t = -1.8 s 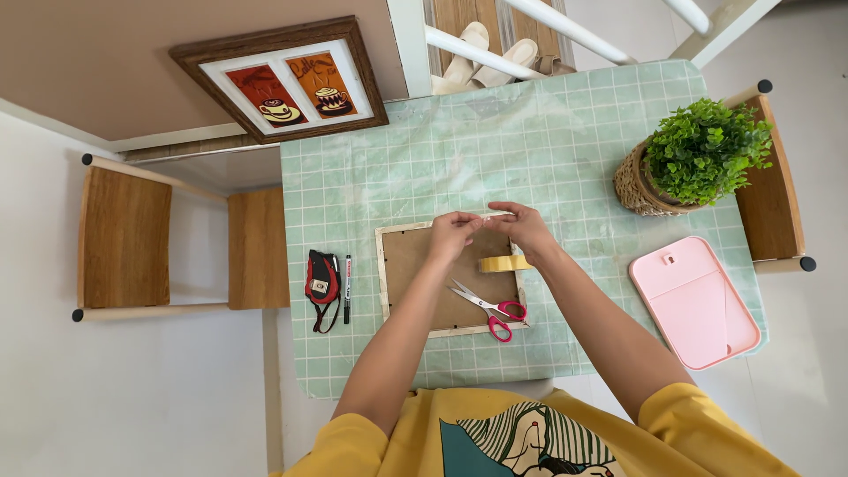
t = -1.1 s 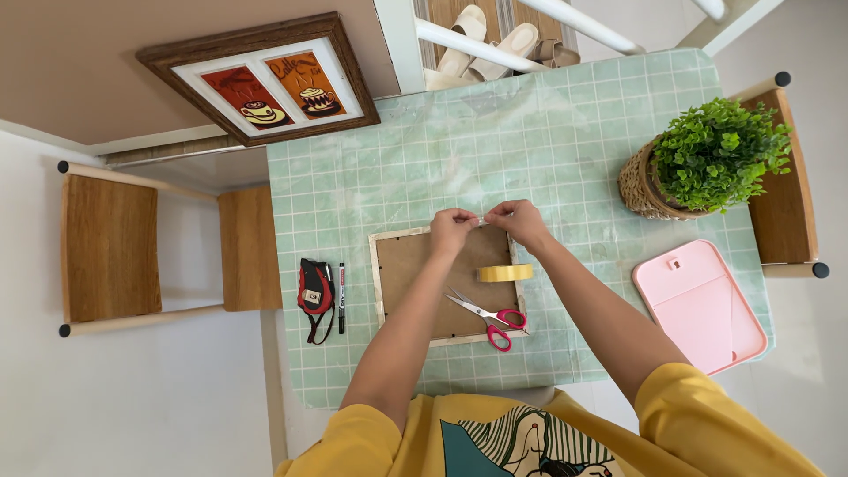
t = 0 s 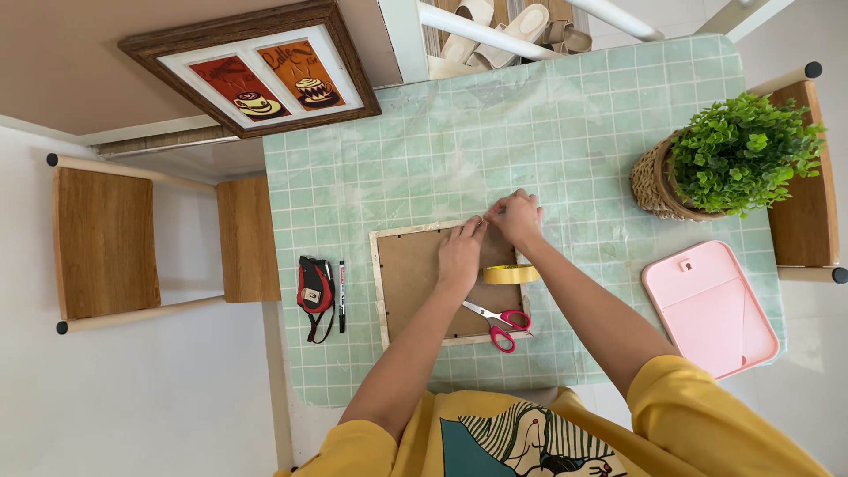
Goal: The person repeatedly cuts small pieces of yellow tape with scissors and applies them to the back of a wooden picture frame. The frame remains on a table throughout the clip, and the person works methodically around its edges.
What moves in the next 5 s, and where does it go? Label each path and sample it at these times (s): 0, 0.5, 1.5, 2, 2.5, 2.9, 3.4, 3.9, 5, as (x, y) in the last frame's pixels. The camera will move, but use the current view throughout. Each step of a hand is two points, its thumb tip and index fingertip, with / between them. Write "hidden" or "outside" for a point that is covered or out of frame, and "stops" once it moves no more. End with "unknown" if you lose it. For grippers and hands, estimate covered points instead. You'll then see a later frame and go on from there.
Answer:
yellow tape roll: (510, 274) (510, 274) (513, 280) (493, 287) (500, 294) (503, 298) (506, 305) (513, 310) (513, 310)
red-handled scissors: (497, 319) (497, 319) (497, 319) (497, 319) (497, 319) (497, 319) (497, 319) (490, 318) (503, 348)
left hand: (476, 241)/(483, 220) (471, 245)/(480, 221) (484, 269)/(483, 267) (463, 266)/(465, 268) (441, 270)/(441, 271) (447, 270)/(447, 272) (448, 273)/(450, 274) (452, 273)/(453, 274) (454, 272)/(457, 273)
right hand: (489, 218)/(494, 216) (489, 218)/(496, 214) (509, 294)/(508, 270) (506, 298)/(506, 273) (508, 298)/(501, 273) (515, 296)/(508, 272) (517, 302)/(517, 266) (502, 338)/(510, 325) (502, 374)/(515, 374)

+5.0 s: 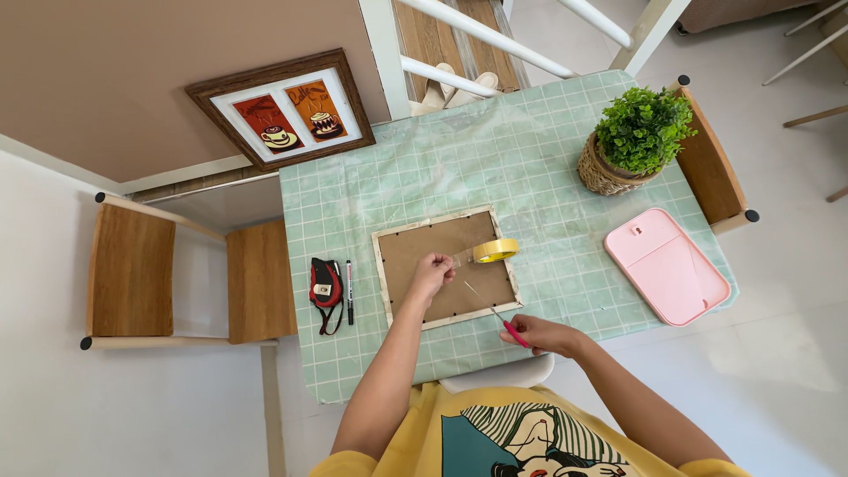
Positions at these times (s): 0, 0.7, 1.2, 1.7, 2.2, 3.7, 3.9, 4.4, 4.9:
red-handled scissors: (500, 318) (484, 289) (487, 292) (488, 294) stops
small piece of clear tape: hidden hidden (457, 257) (457, 262) (458, 260) (448, 275) (445, 264) stops
left hand: (448, 260)/(450, 262) (448, 261)/(450, 264) (447, 260)/(448, 262) (451, 259)/(451, 260) (451, 259)/(451, 260) (439, 266)/(437, 266) stops
right hand: (501, 335)/(514, 340) (484, 293)/(489, 313) (485, 300)/(497, 314) (483, 311)/(503, 317) (501, 306)/(505, 290) (456, 273)/(457, 273) (457, 267)/(457, 265) (459, 261)/(454, 258) (460, 260)/(450, 259)

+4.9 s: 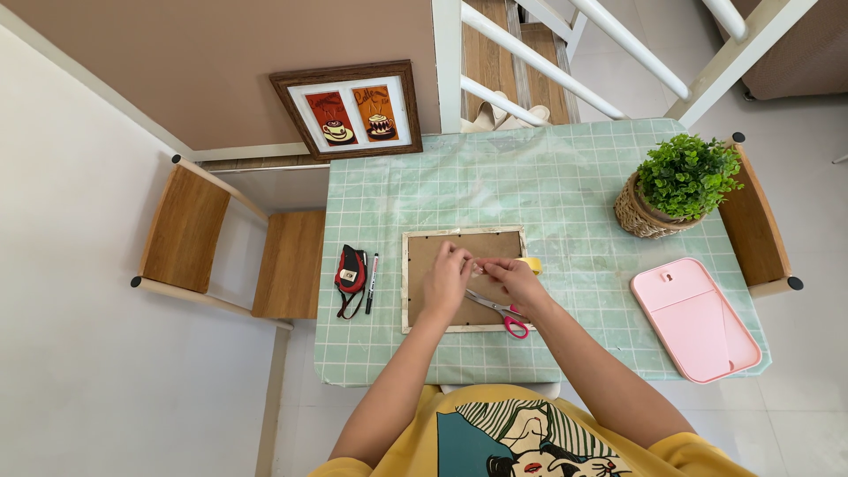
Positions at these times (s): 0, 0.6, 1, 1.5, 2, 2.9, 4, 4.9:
yellow tape roll: (530, 265) (530, 265) (530, 265) (530, 265) (530, 265) (530, 265) (530, 265) (510, 281)
small piece of clear tape: (476, 266) (482, 265) (500, 248) (525, 224) (527, 229) (524, 231) hidden hidden
left hand: (471, 261)/(467, 261) (483, 272)/(480, 270) (502, 250)/(492, 239) (521, 229)/(519, 225) (523, 228)/(520, 226) (514, 242)/(524, 238) (489, 255)/(494, 253) (481, 279)/(483, 282)
right hand: (488, 266)/(478, 264) (491, 263)/(485, 264) (507, 251)/(509, 236) (532, 225)/(538, 212) (536, 226)/(534, 229) (527, 238)/(533, 236) (534, 241)/(533, 233) (514, 284)/(517, 283)

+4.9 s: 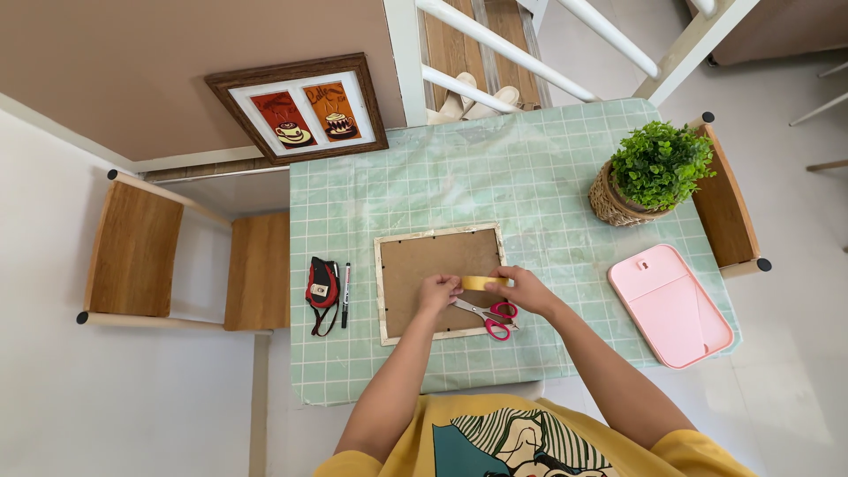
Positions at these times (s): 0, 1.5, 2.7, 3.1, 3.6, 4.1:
yellow tape roll: (484, 282) (491, 272) (498, 270) stops
red-handled scissors: (486, 315) (486, 315) (492, 332) (481, 314) stops
right hand: (487, 286)/(491, 283) (493, 267)/(495, 255) (494, 349)/(504, 351) (480, 319)/(482, 344) (477, 315)/(486, 335) (472, 328)/(490, 334)

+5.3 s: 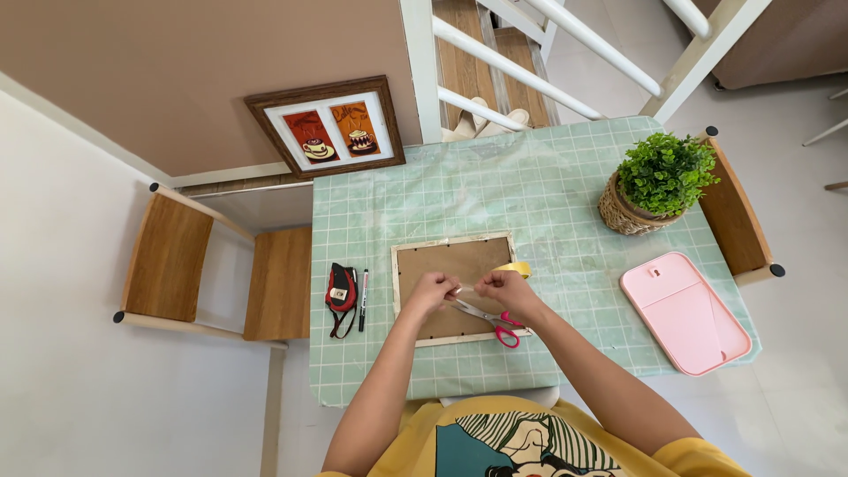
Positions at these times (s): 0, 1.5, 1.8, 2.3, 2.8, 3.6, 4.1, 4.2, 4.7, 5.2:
yellow tape roll: (514, 269) (514, 269) (514, 269) (514, 269) (514, 269) (511, 250) (546, 226) (553, 226) (565, 223) (567, 224)
small piece of clear tape: (465, 288) (467, 283) (470, 280) (476, 276) (488, 272) (472, 263) (497, 271) (505, 275) (511, 273) (516, 266)
left hand: (455, 279)/(455, 286) (459, 281)/(454, 274) (463, 283)/(464, 267) (479, 290)/(471, 267) (485, 272)/(482, 269) (467, 262)/(467, 263) (492, 269)/(490, 270) (502, 274)/(501, 275) (510, 273)/(507, 275) (515, 270)/(515, 266)
right hand: (478, 287)/(479, 290) (481, 282)/(475, 282) (482, 279)/(475, 282) (482, 278)/(482, 280) (497, 272)/(492, 268) (514, 278)/(510, 257) (550, 256)/(553, 242) (555, 255)/(559, 242) (563, 257)/(569, 245) (564, 259)/(570, 247)

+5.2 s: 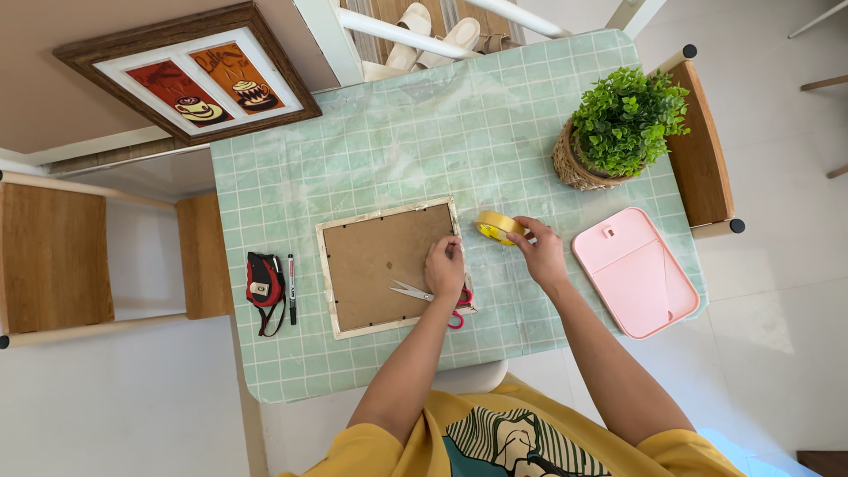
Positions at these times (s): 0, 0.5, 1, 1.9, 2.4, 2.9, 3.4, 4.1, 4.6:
yellow tape roll: (498, 228) (500, 229) (472, 239) (420, 258) (438, 249) (473, 229) (484, 221) (494, 216) (494, 216)
left hand: (457, 246)/(458, 241) (466, 251)/(453, 238) (438, 235)/(444, 217) (398, 236)/(399, 236) (399, 235)/(399, 235) (416, 229)/(416, 230) (430, 217)/(430, 219) (435, 213)/(437, 215) (434, 215)/(435, 214)
right hand: (509, 236)/(516, 219) (511, 236)/(518, 219) (494, 240)/(492, 220) (430, 270)/(427, 247) (444, 259)/(442, 238) (470, 234)/(477, 222) (483, 222)/(484, 215) (464, 274)/(465, 263) (450, 314)/(452, 298)

